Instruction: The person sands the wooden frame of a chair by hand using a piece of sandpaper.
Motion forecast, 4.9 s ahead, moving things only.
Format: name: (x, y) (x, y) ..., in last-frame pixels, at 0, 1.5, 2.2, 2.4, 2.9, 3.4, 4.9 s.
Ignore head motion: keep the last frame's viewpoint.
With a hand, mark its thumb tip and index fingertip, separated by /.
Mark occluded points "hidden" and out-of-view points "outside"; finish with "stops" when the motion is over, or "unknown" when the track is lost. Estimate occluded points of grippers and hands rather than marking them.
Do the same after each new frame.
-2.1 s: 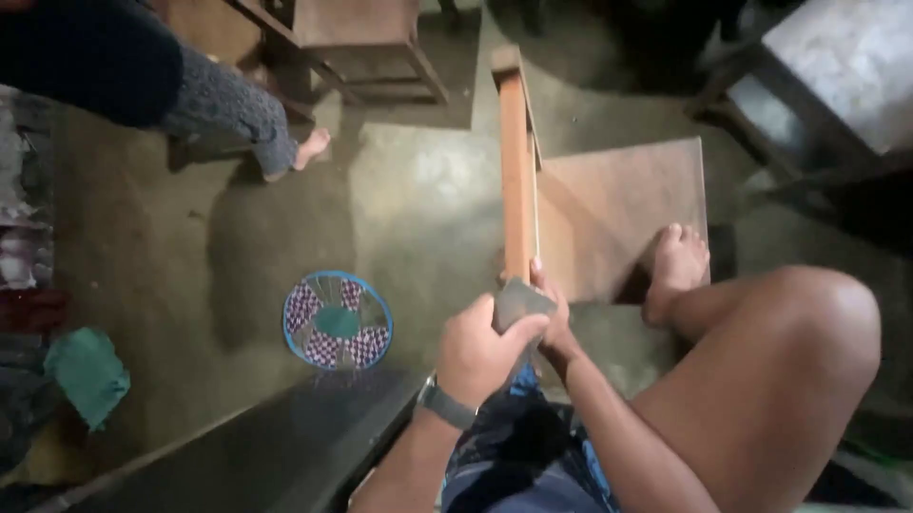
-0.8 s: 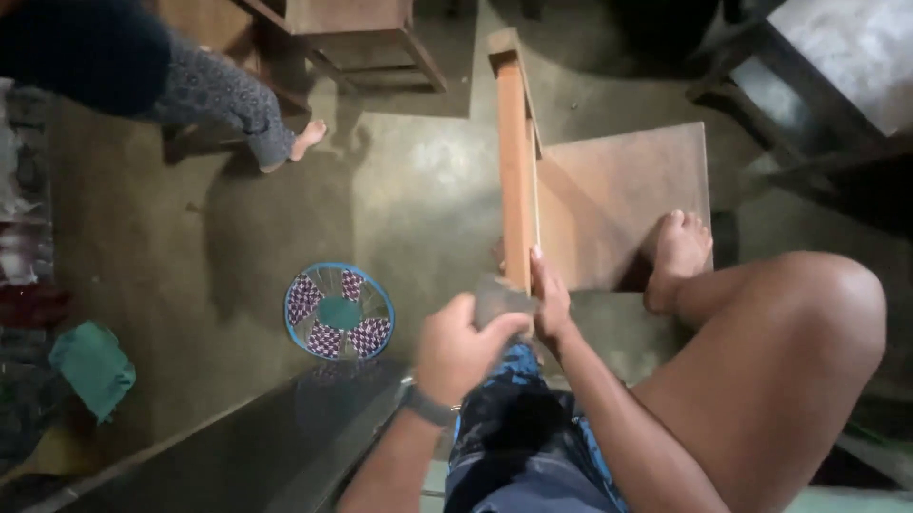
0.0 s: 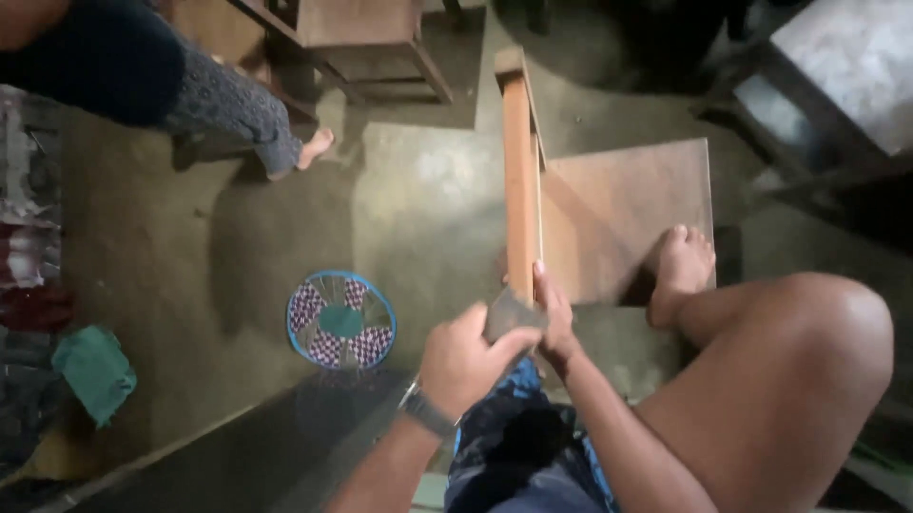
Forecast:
dark gray folded sandpaper: (514, 319) (507, 316) (502, 342) (498, 308) (509, 331) (519, 304) (490, 327)
left hand: (542, 325)/(484, 340) (526, 332)/(500, 331) (523, 341)/(493, 344) (521, 317)/(486, 327) (523, 329)/(484, 342) (543, 303)/(520, 300) (513, 333)/(476, 343)
right hand: (543, 266)/(519, 271) (554, 261)/(523, 278) (528, 281)/(536, 241) (662, 259)/(671, 238) (540, 251)/(511, 267) (531, 273)/(522, 255) (533, 256)/(501, 265)

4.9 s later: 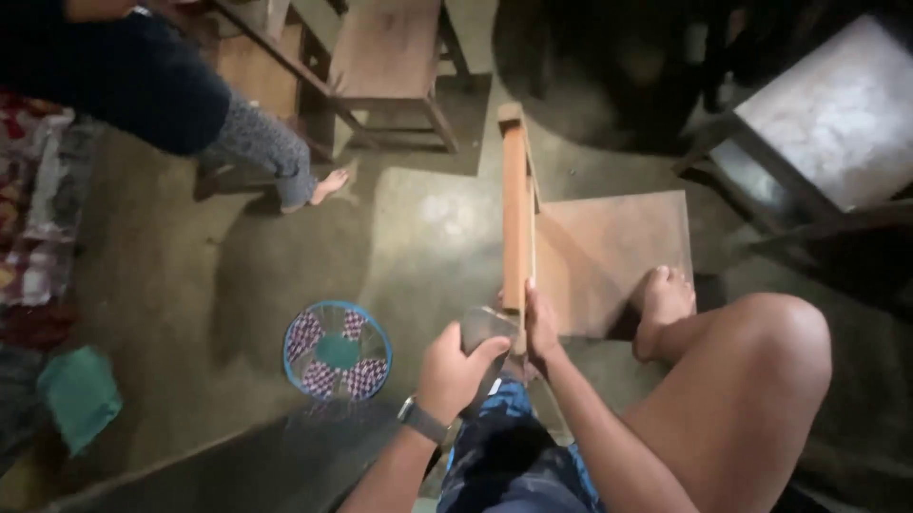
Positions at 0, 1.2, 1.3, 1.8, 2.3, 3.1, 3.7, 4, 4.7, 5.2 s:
dark gray folded sandpaper: (488, 332) (509, 314) (503, 329) (397, 377) (417, 364) (489, 330) (499, 325) (512, 321) (499, 316) (509, 315)
left hand: (508, 336)/(475, 349) (527, 322)/(492, 332) (520, 339)/(491, 353) (410, 365)/(396, 368) (412, 369)/(415, 370) (512, 342)/(466, 337) (519, 342)/(474, 333) (532, 334)/(487, 328) (530, 329)/(474, 330) (535, 321)/(478, 328)
right hand: (529, 281)/(500, 290) (529, 282)/(511, 302) (536, 282)/(505, 298) (531, 280)/(496, 304) (530, 281)/(498, 294) (534, 279)/(498, 295) (531, 280)/(503, 301) (536, 291)/(516, 300) (538, 290)/(519, 308) (540, 288)/(523, 295)

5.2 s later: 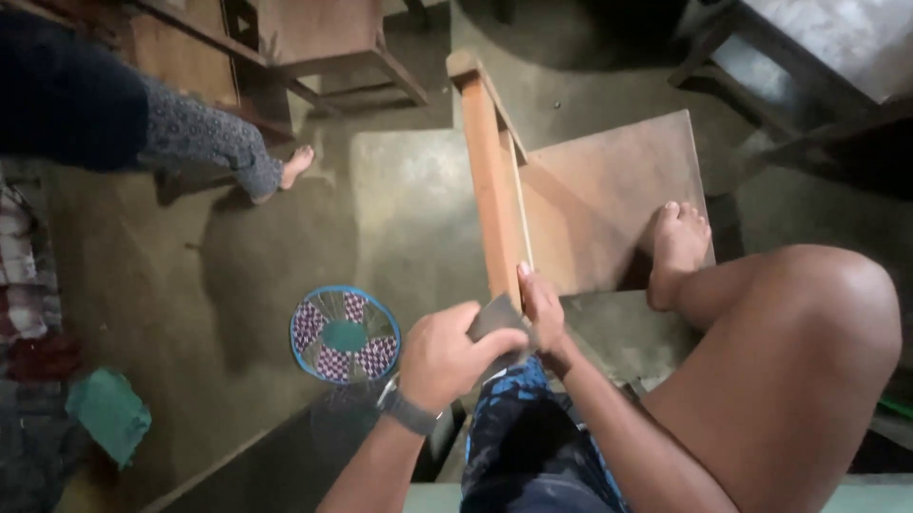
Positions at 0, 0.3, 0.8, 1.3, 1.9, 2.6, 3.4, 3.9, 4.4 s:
dark gray folded sandpaper: (501, 328) (493, 325) (487, 343) (498, 331) (484, 338) (485, 346) (517, 333) (468, 343) (395, 356)
left hand: (532, 334)/(466, 347) (523, 334)/(463, 347) (517, 354)/(455, 370) (526, 339)/(469, 354) (517, 344)/(462, 362) (505, 353)/(489, 339) (534, 339)/(504, 315) (482, 347)/(433, 370) (404, 365)/(395, 325)
right hand: (536, 266)/(519, 274) (531, 269)/(519, 264) (529, 273)/(511, 266) (529, 266)/(495, 285) (526, 262)/(491, 281) (528, 268)/(492, 294) (519, 281)/(496, 289) (528, 269)/(492, 290) (518, 278)/(491, 276)

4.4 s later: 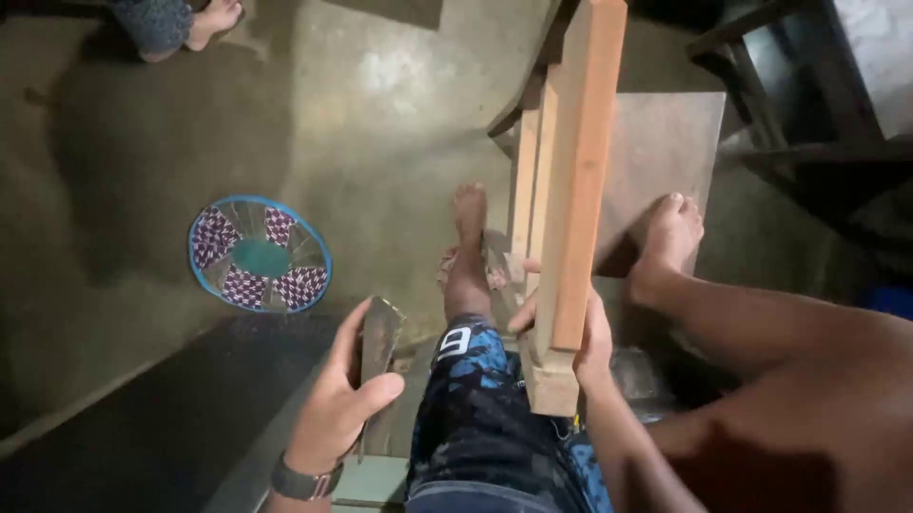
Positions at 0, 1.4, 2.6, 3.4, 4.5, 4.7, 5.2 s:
dark gray folded sandpaper: (378, 349) (579, 446) (534, 445) (604, 471) (589, 430) (580, 470) (563, 442)
left hand: (398, 372)/(375, 301) (568, 473)/(603, 388) (537, 488)/(519, 405) (575, 485)/(626, 444) (609, 474)/(608, 400) outside/(600, 436) (588, 482)/(569, 385)
right hand: (576, 285)/(523, 265) (575, 304)/(566, 233) (564, 297)/(556, 244) (587, 310)/(569, 262) (597, 318)/(561, 271) (589, 315)/(562, 264) (597, 316)/(566, 285)

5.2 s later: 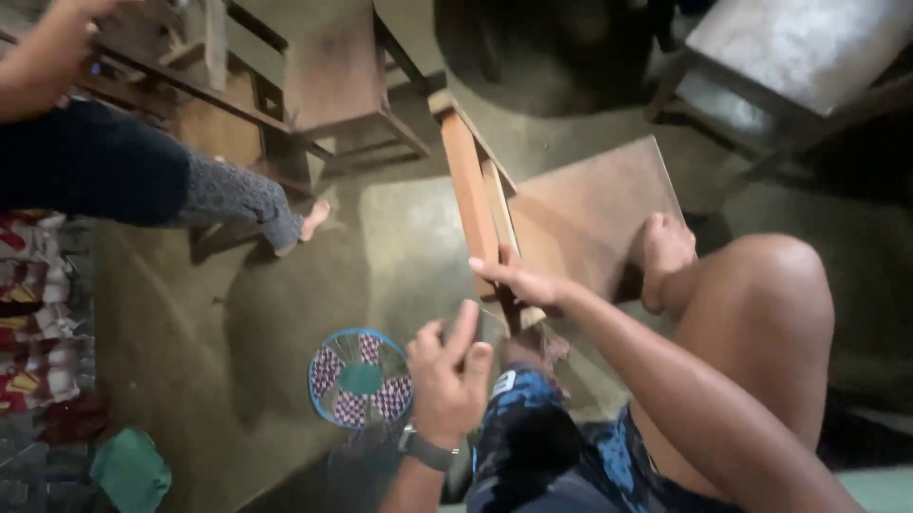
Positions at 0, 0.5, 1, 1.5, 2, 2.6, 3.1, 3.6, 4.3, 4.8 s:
dark gray folded sandpaper: (468, 335) (462, 332) (470, 340) (473, 320) (473, 338) (478, 349) (472, 328) (471, 333) (481, 350) (473, 342)
left hand: (481, 350)/(471, 307) (493, 338)/(478, 310) (492, 331)/(476, 334) (489, 302)/(478, 314) (491, 323)/(474, 312) (494, 333)/(486, 336) (491, 308)/(482, 311) (485, 314)/(476, 304) (490, 334)/(464, 310) (486, 324)/(480, 314)

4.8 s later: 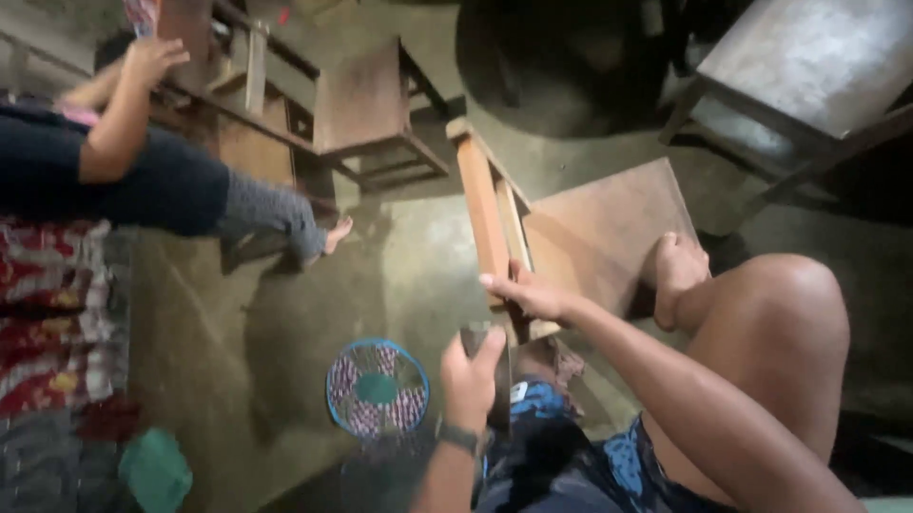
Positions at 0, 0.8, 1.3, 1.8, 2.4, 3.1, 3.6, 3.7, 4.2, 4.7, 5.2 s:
left hand: (496, 332)/(491, 323) (486, 323)/(486, 330) (484, 321)/(485, 337) (484, 344)/(490, 344) (494, 333)/(495, 343) (501, 338)/(498, 356) (500, 325)/(492, 344) (499, 339)/(493, 325) (499, 323)/(496, 327) (498, 343)/(498, 360) (491, 319)/(489, 330)
right hand: (482, 278)/(493, 277) (483, 278)/(490, 274) (483, 280)/(492, 274) (481, 278)/(491, 276) (476, 277)/(501, 259) (483, 276)/(491, 271) (480, 279)/(491, 276) (481, 281)/(490, 270) (478, 280)/(492, 270) (480, 279)/(490, 273) (481, 275)/(506, 256)

